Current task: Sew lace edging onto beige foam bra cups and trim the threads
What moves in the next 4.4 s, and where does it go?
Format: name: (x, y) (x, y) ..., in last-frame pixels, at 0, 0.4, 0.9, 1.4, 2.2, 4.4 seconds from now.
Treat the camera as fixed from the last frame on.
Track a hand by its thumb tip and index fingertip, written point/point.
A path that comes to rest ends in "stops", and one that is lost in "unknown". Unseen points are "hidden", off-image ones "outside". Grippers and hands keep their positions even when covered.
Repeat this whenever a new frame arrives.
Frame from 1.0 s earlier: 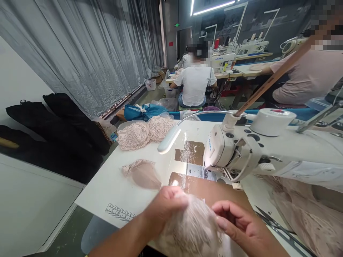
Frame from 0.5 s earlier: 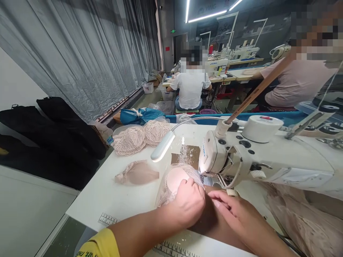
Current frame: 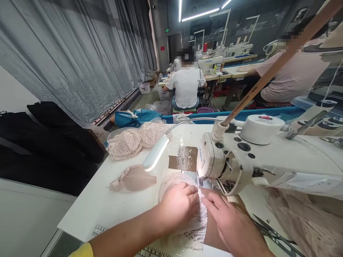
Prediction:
beige foam bra cup with lace: (183, 207) (182, 192) (182, 189) (179, 185) (125, 187) (125, 187)
beige foam bra cup with lace: (134, 179) (134, 179) (134, 179) (134, 179) (132, 239) outside
left hand: (196, 202)/(199, 201) (194, 194)/(201, 189) (192, 190)/(199, 184) (189, 194)/(188, 176) (125, 228)/(129, 231) outside
right hand: (224, 209)/(202, 197) (224, 205)/(203, 190) (219, 203)/(203, 190) (210, 200)/(202, 190) (173, 242)/(181, 190) outside

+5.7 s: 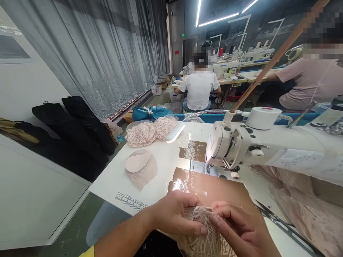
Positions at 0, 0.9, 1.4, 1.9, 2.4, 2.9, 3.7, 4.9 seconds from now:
beige foam bra cup with lace: (206, 234) (197, 201) (186, 174) (190, 181) (191, 176) (190, 171) (196, 205) (189, 185)
left hand: (207, 237)/(201, 223) (188, 175)/(183, 180) (204, 181)/(207, 186) (208, 180)/(210, 186) (207, 175)/(210, 178) (202, 172)/(208, 169) (200, 191)/(206, 188) (196, 184)/(204, 181)
right hand: (212, 213)/(215, 230) (228, 190)/(224, 198) (224, 186)/(214, 185) (226, 191)/(208, 184) (226, 189)/(208, 177) (228, 191)/(208, 178) (222, 189)/(210, 185) (225, 188)/(213, 183)

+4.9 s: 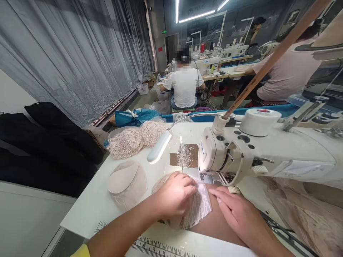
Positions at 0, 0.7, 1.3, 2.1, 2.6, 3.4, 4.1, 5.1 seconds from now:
beige foam bra cup with lace: (183, 201) (182, 202) (182, 201) (180, 201) (180, 188) (177, 172) (184, 205) (183, 192)
left hand: (191, 199)/(198, 194) (193, 204)/(195, 204) (194, 213)/(206, 209) (194, 216)/(203, 199) (193, 199)/(203, 190) (191, 182)/(201, 179) (192, 190)/(189, 190) (192, 190)/(199, 181)
right hand: (221, 197)/(208, 192) (224, 220)/(211, 222) (233, 233)/(208, 218) (232, 226)/(210, 214) (225, 214)/(207, 207) (218, 195)/(202, 185) (216, 193)/(204, 186) (212, 200)/(202, 194)

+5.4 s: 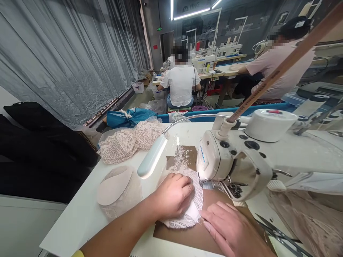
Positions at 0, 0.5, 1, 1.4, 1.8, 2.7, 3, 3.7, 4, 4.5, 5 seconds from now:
beige foam bra cup with lace: (180, 198) (181, 200) (181, 196) (181, 189) (181, 185) (179, 186) (179, 185) (178, 183) (178, 183) (177, 178) (176, 179)
left hand: (190, 197)/(195, 190) (198, 208)/(203, 195) (197, 201)/(203, 191) (197, 197)/(201, 190) (195, 191)/(199, 185) (198, 204)/(202, 192) (199, 203)/(201, 190) (198, 204)/(200, 198) (198, 204)/(202, 195) (194, 200)/(194, 199) (194, 204)/(193, 197)
right hand: (212, 219)/(203, 219) (218, 206)/(201, 195) (218, 204)/(202, 191) (217, 204)/(202, 193) (218, 203)/(203, 189) (218, 202)/(201, 190) (218, 201)/(202, 190) (212, 204)/(202, 200) (217, 208)/(200, 198) (214, 199)/(204, 188) (209, 196)/(202, 198)

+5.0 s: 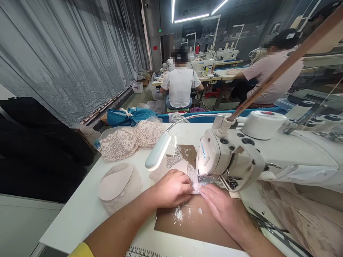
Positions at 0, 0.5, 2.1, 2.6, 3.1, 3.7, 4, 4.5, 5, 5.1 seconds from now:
beige foam bra cup with lace: (120, 188) (120, 188) hidden (197, 231) (198, 221) (200, 222) (196, 217) (185, 210) (181, 205) (181, 205)
beige foam bra cup with lace: (176, 176) (177, 178) (164, 161) stops
left hand: (194, 198)/(193, 193) (197, 199)/(200, 192) unknown
right hand: (208, 192)/(200, 193) (215, 200)/(200, 191) unknown

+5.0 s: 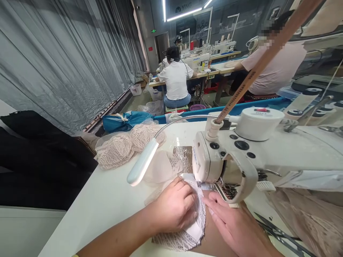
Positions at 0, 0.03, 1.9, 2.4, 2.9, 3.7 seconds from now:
beige foam bra cup with lace: (180, 213) (180, 213) (180, 204) (179, 197) (180, 192) (179, 191)
left hand: (198, 214)/(197, 202) (198, 213)/(197, 202) (193, 203)/(201, 194) (191, 197)/(198, 189) (193, 203)/(196, 189) (194, 203)/(200, 192)
right hand: (215, 208)/(200, 199) (215, 208)/(201, 200) (214, 201)/(202, 192) stops

